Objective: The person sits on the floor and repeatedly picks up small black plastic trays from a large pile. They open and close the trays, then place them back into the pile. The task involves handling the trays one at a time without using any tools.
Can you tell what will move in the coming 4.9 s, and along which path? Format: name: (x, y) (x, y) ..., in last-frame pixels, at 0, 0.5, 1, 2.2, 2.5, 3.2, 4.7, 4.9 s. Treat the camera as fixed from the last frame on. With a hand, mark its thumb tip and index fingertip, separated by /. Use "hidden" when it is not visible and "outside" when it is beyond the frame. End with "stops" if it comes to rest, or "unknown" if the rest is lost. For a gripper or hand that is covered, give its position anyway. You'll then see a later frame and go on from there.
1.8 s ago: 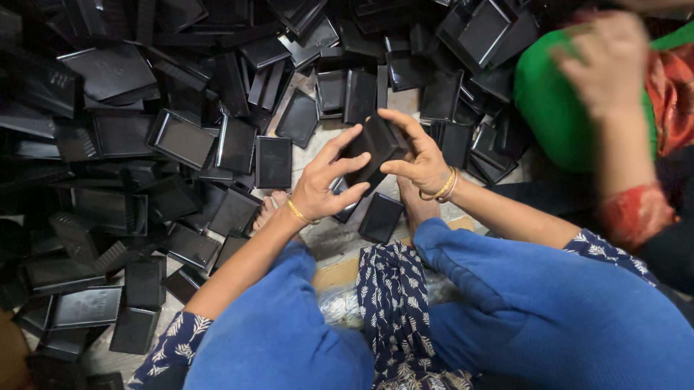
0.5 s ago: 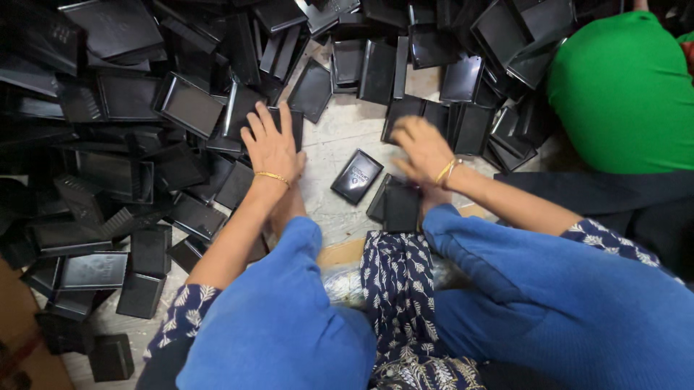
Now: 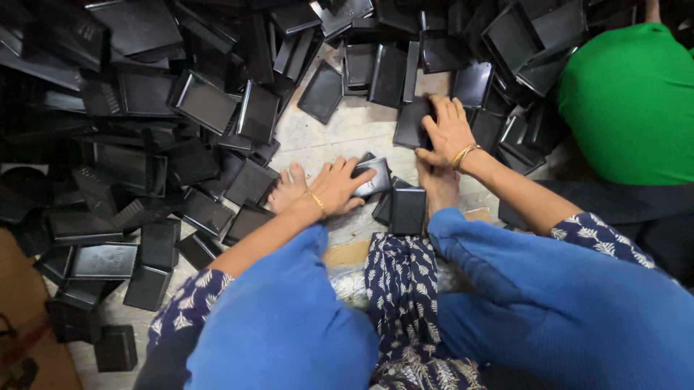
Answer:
black plastic case: (408, 210) (408, 210) (408, 210) (408, 210) (408, 210) (408, 210) (431, 179) (638, 7)
glossy black case with logo: (364, 165) (364, 165) (364, 165) hidden hidden hidden (426, 169) outside
glossy black case with logo: (372, 177) (363, 182) (363, 182) (363, 182) (363, 182) (363, 182) (420, 154) outside
shallow black plastic tray: (204, 102) (202, 100) (164, 82) (378, 131) (385, 129) (391, 135) (433, 157) outside
black plastic tray lid: (414, 122) (420, 126) (433, 94) (394, 119) (400, 120) (393, 138) hidden hidden
left hand: (362, 200)/(372, 164) (230, 98)/(219, 59) (197, 102)/(180, 81) (382, 153)/(375, 107) (387, 161)/(387, 116) (362, 155)/(363, 132) (346, 228)/(395, 190) (346, 222)/(404, 192)
right hand: (418, 153)/(428, 121) (434, 137)/(423, 118) (448, 117)/(446, 84) (408, 145)/(412, 83) (408, 154)/(420, 81) (411, 145)/(407, 131) (454, 188)/(434, 149) (453, 125)/(457, 108)

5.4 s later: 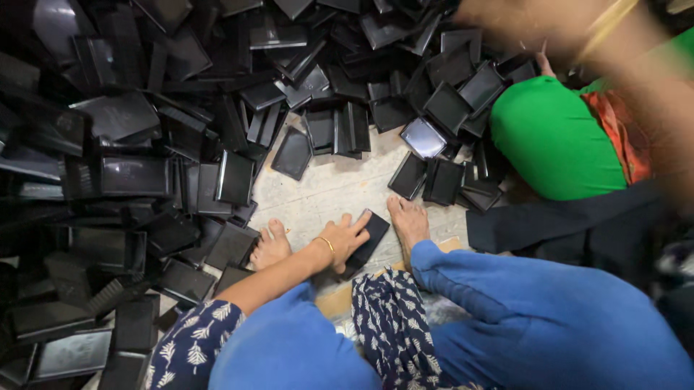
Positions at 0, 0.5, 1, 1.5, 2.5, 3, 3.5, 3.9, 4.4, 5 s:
black plastic case: (367, 238) (358, 239) (403, 138) hidden hidden hidden hidden hidden hidden hidden
ribbed black plastic tray: hidden hidden hidden hidden hidden outside (416, 77) (404, 103) (374, 124) (359, 116)
black plastic tray lid: hidden hidden hidden hidden hidden hidden hidden (266, 98) (253, 81) (351, 121)
left hand: (335, 270)/(362, 233) (354, 254)/(348, 211) (342, 218)/(330, 190) (325, 213)/(316, 188) (184, 101)/(141, 48) (59, 69)/(17, 42) (214, 113)/(189, 71) (280, 120)/(270, 108) (254, 102)/(252, 81) (354, 162)/(356, 124)
right hand: (381, 207)/(377, 173) (373, 258)/(357, 217) (406, 165)/(406, 131) (387, 222)/(387, 197) (381, 194)/(382, 166) outside (414, 75)/(415, 27) (401, 98)/(400, 64) (376, 119)/(370, 91) (375, 148)/(374, 70)

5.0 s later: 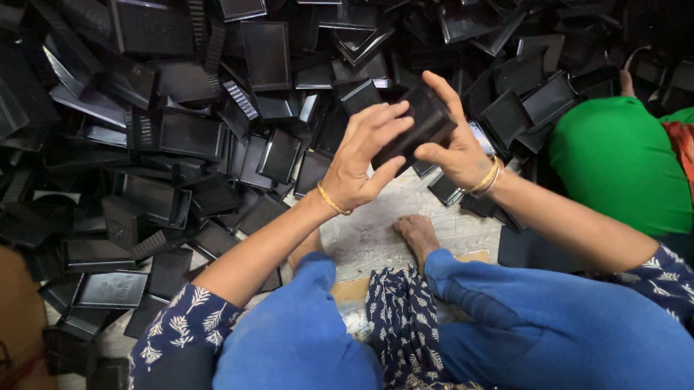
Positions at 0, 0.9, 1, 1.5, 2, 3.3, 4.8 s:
ribbed black plastic tray: (414, 125) (374, 190) (372, 203) (369, 209) stops
black plastic tray lid: (406, 128) (374, 190) (372, 203) (369, 209) stops
ribbed black plastic tray: (363, 100) (363, 100) (363, 100) (363, 100) (336, 128) (328, 106) (413, 146)
black plastic tray lid: hidden (423, 158) (426, 152) (426, 166) (411, 167) (423, 171) (416, 151)
left hand: (398, 163)/(408, 129) (358, 215)/(376, 193) (353, 226)/(369, 199) (346, 150)/(345, 97) (329, 116)/(328, 111) (326, 125)/(322, 101) (394, 184)/(388, 146)
right hand: (420, 153)/(433, 77) (428, 182)/(412, 148) (441, 184)/(423, 152) (453, 172)/(445, 156) (441, 175)/(432, 153) (444, 161)/(447, 153) (424, 161)/(428, 123)

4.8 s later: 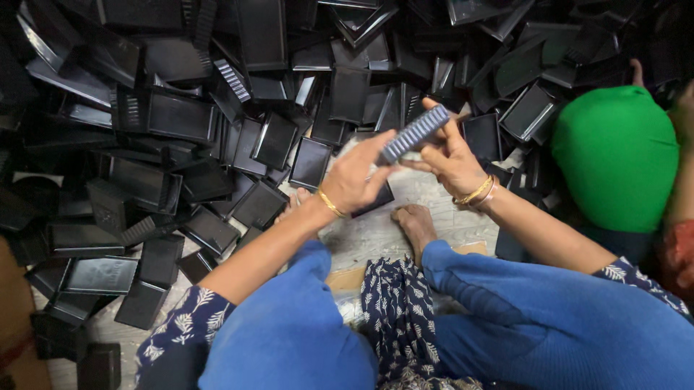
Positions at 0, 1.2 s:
ribbed black plastic tray: (414, 133) (370, 187)
black plastic tray lid: (418, 139) (370, 187)
left hand: (393, 172)/(389, 132) (347, 130)/(379, 87)
right hand: (425, 150)/(431, 110) (426, 163)/(421, 129)

